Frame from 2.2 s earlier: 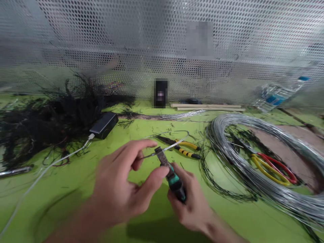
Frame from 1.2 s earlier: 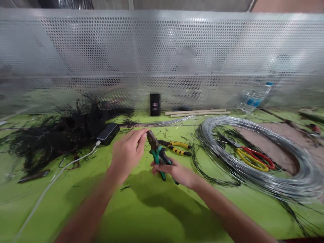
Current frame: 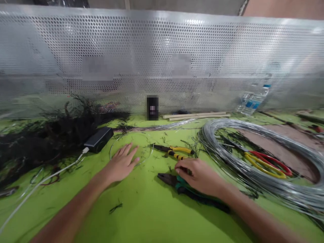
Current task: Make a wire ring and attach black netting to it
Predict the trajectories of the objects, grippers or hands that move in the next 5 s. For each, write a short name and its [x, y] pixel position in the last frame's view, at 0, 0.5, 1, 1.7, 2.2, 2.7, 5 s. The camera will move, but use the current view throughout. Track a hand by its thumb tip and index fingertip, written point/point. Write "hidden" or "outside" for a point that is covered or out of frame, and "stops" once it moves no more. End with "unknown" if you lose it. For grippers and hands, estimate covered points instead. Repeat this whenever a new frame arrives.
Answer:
green-handled pliers: [183, 185] [200, 184] stops
black netting bundle: [114, 116] [114, 116] [107, 119] [117, 91] [126, 50] [152, 58] [124, 142]
left hand: [138, 158]/[137, 147] [119, 141]/[117, 131] [109, 148]/[103, 138] [111, 147]/[104, 136] [92, 129]/[89, 129] [83, 125]/[84, 125] [104, 115]/[104, 117]
right hand: [177, 169]/[174, 174] [174, 165]/[173, 169] [119, 125]/[120, 120] [126, 85]/[129, 85] [159, 35]/[157, 17] [198, 43]/[205, 26] [102, 127]/[107, 126]

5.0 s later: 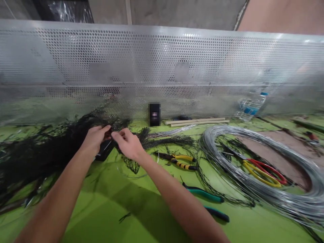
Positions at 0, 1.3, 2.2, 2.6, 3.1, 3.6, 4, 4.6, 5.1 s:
black netting bundle: [131, 150] [125, 157] [133, 158] [134, 160] [136, 166] [139, 173] [141, 160] [145, 165] [139, 163]
left hand: [110, 123]/[110, 124] [107, 133]/[110, 134] [121, 145]/[121, 146] [123, 146]/[121, 145] [126, 151]/[123, 145] [115, 146]/[111, 143] [122, 148]/[118, 143] [117, 147]/[114, 144] [116, 148]/[114, 144]
right hand: [112, 137]/[115, 135] [126, 128]/[128, 127] [131, 131]/[130, 130] [132, 131]/[130, 130] [126, 141]/[125, 141] [122, 152]/[120, 153] [129, 141]/[128, 139] [126, 147]/[125, 146] [125, 145]/[125, 148]

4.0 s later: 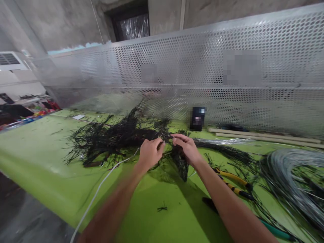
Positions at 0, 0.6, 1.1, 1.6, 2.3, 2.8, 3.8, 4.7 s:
black netting bundle: [180, 159] [183, 165] [181, 162] [180, 161] [178, 154] [179, 156] [187, 145] [183, 143]
left hand: [163, 143]/[161, 138] [159, 140]/[157, 137] [162, 141]/[160, 138] [158, 140]/[161, 139] [143, 130]/[144, 130] [132, 127]/[133, 128] [170, 129]/[171, 131] [165, 128]/[168, 130]
right hand: [171, 137]/[169, 136] [167, 142]/[166, 141] [169, 141]/[168, 143] [169, 140]/[167, 145] [163, 146]/[161, 135] [170, 145]/[168, 143] [183, 135]/[181, 137] [182, 131]/[177, 133]

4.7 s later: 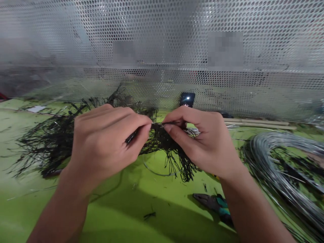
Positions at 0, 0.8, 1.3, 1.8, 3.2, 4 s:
black netting bundle: [172, 145] [204, 129] [201, 122] [166, 99] [161, 121] [154, 119]
left hand: [145, 125]/[149, 128] [68, 84]/[70, 81] unknown
right hand: [169, 127]/[163, 130] [216, 97]/[217, 97] [215, 88]/[211, 89] [212, 112]/[221, 83] [162, 151]/[164, 158] [192, 143]/[204, 147]

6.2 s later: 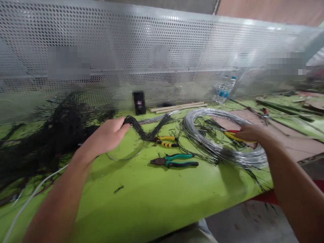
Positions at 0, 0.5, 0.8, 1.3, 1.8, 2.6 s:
black netting bundle: [134, 124] [135, 124] [133, 126] [132, 128] [134, 132] [135, 137]
red and yellow scissors: [233, 134] [217, 159] [198, 168] [162, 185] [158, 172] [151, 164]
left hand: [130, 125]/[123, 132] [129, 125]/[126, 127] [130, 130]/[127, 132] [126, 134]/[122, 138] [128, 139]/[125, 139] [129, 144]/[126, 151]
right hand: [222, 124]/[221, 121] [230, 166]/[191, 173] unknown

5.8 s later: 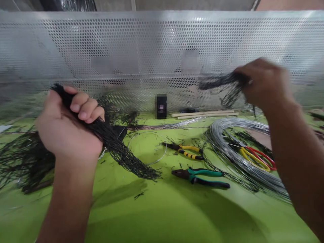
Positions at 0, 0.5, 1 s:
black netting bundle: [104, 134] [161, 136] [164, 142]
black netting strip: [228, 82] [226, 119] [226, 119]
left hand: [58, 91]/[71, 93] [151, 119]/[149, 106] [166, 131]/[162, 126]
right hand: [238, 82]/[231, 73] [153, 133]/[160, 143] [164, 137]/[182, 144]

